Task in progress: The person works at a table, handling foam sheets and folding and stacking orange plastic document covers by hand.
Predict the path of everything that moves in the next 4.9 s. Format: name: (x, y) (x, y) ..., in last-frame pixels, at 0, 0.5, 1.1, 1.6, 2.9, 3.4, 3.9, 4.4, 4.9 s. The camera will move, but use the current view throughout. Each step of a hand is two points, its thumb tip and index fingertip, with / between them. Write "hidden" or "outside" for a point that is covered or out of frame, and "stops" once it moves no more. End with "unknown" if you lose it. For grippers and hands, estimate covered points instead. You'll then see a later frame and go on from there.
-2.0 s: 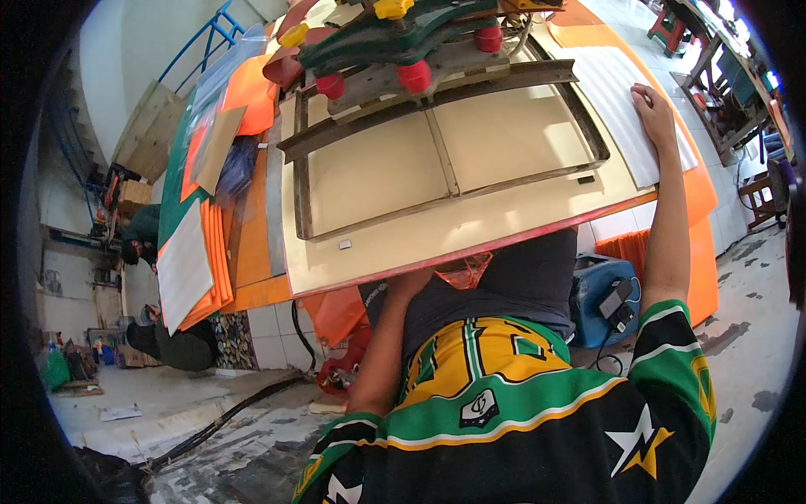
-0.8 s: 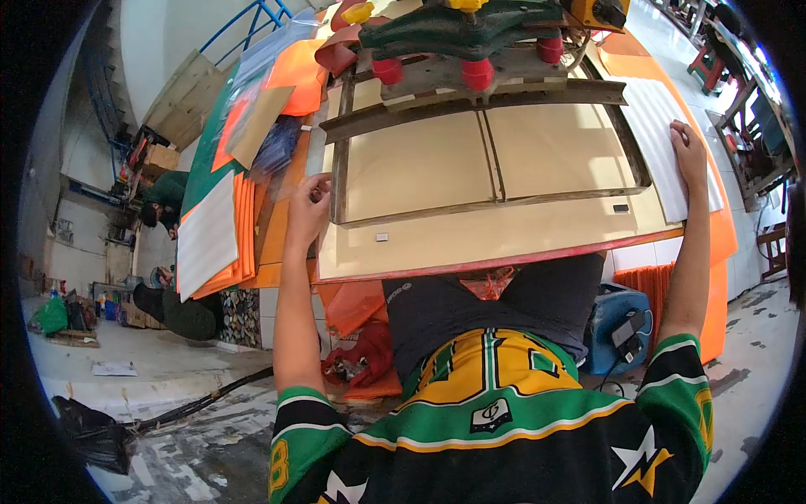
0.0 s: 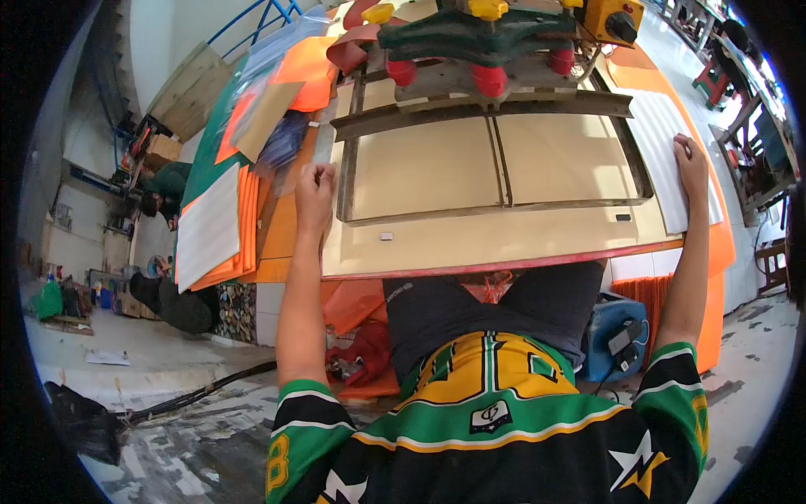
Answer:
left hand: (334, 167)/(331, 168) (351, 177)/(347, 169) (330, 170)/(326, 172) (312, 168)/(309, 170) (342, 175)/(343, 170) (336, 175)/(337, 168) (336, 174)/(337, 171) stops

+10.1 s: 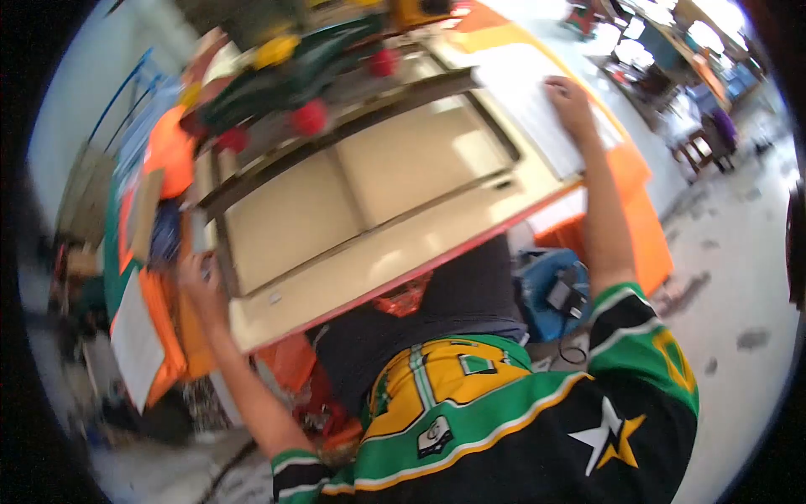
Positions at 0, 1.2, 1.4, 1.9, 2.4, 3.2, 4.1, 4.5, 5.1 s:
white foam sheet: (548, 106) (538, 103) (540, 102) (548, 99) (638, 38) (249, 243) (122, 353) (129, 348) (125, 353)
left hand: (212, 258)/(210, 255) (210, 255)/(209, 259) (211, 255)/(209, 257) (207, 259)/(205, 257) (205, 257)/(203, 257) (320, 391)/(302, 327) (131, 386)/(130, 379) (137, 390)/(150, 390) (180, 199)/(161, 192)
right hand: (551, 88)/(549, 83) (576, 110)/(595, 103) (573, 111)/(599, 102) (585, 92)/(605, 101) (703, 108)/(700, 93) (407, 190)/(407, 197) (387, 284)/(391, 283) stops

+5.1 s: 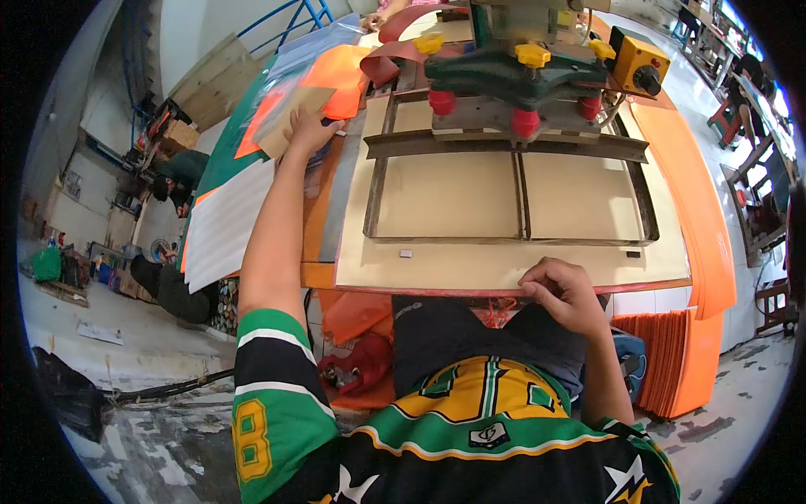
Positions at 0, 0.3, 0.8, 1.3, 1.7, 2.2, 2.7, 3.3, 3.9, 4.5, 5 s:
white foam sheet with tan back: (292, 120) (284, 119) (240, 90) (176, 150) (233, 219) stops
bunch of orange plastic covers: (696, 195) (696, 195) (696, 195) (696, 195) (696, 195) (696, 195) (696, 195) (696, 195) (696, 195) (696, 195) (701, 213)
left hand: (341, 124)/(322, 110) (328, 120)/(308, 104) (197, 81)/(194, 70) (104, 211)/(108, 198) (187, 207)/(187, 201) (285, 227)/(280, 201) (331, 210)/(333, 192) (401, 196)/(414, 184) (402, 195)/(412, 160) (286, 271)/(285, 249) (313, 266)/(297, 245)
right hand: (530, 286)/(531, 287) (531, 288)/(532, 286) (530, 284)/(531, 283) (529, 286)/(530, 284) (529, 284)/(529, 281) (535, 286)/(535, 282) (532, 285)/(533, 284) (537, 289)/(536, 282) (538, 291)/(538, 286) (717, 284)/(720, 281) (721, 296)/(715, 291)

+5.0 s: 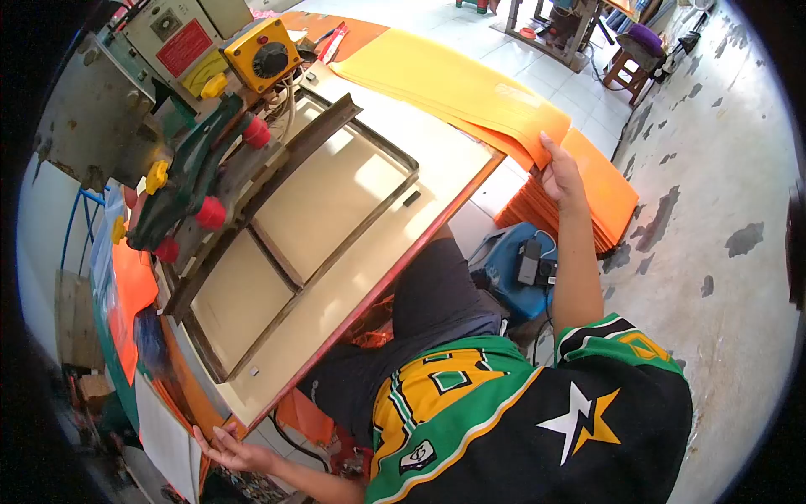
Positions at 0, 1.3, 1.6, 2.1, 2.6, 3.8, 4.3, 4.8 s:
bunch of orange plastic covers: (460, 91) (454, 91) (452, 83) (458, 84) (450, 76) (457, 94) stops
left hand: (213, 434)/(194, 429) (216, 422)/(199, 416) (215, 423)/(199, 416) (213, 422)/(198, 416) (214, 424)/(198, 417) (217, 418)/(203, 411) stops
right hand: (547, 132)/(538, 133) (551, 154)/(544, 125) (549, 129)/(539, 117) (540, 101)/(535, 106) (505, 90)/(497, 85) (491, 140)/(497, 144) (499, 114)/(495, 110) (480, 172)/(477, 149)

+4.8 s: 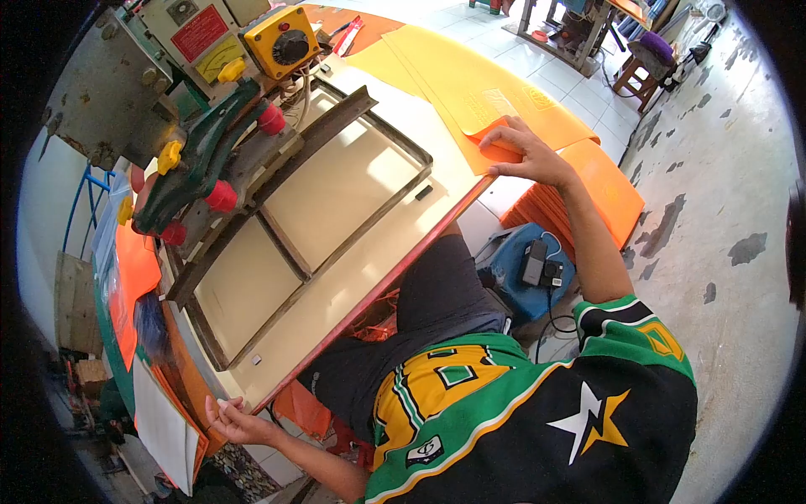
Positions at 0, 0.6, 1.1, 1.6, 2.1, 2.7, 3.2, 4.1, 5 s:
bunch of orange plastic covers: (471, 92) (470, 90) (470, 90) (470, 89) (469, 89) (468, 86) (466, 86) (463, 84) (450, 77)
right hand: (493, 170)/(490, 147) (492, 163)/(493, 146) (493, 171)/(492, 148) (506, 133)/(505, 123) (513, 153)/(502, 146) (518, 137)/(505, 125) (539, 128)/(523, 131) (534, 123)/(532, 122) (489, 131)/(478, 122)

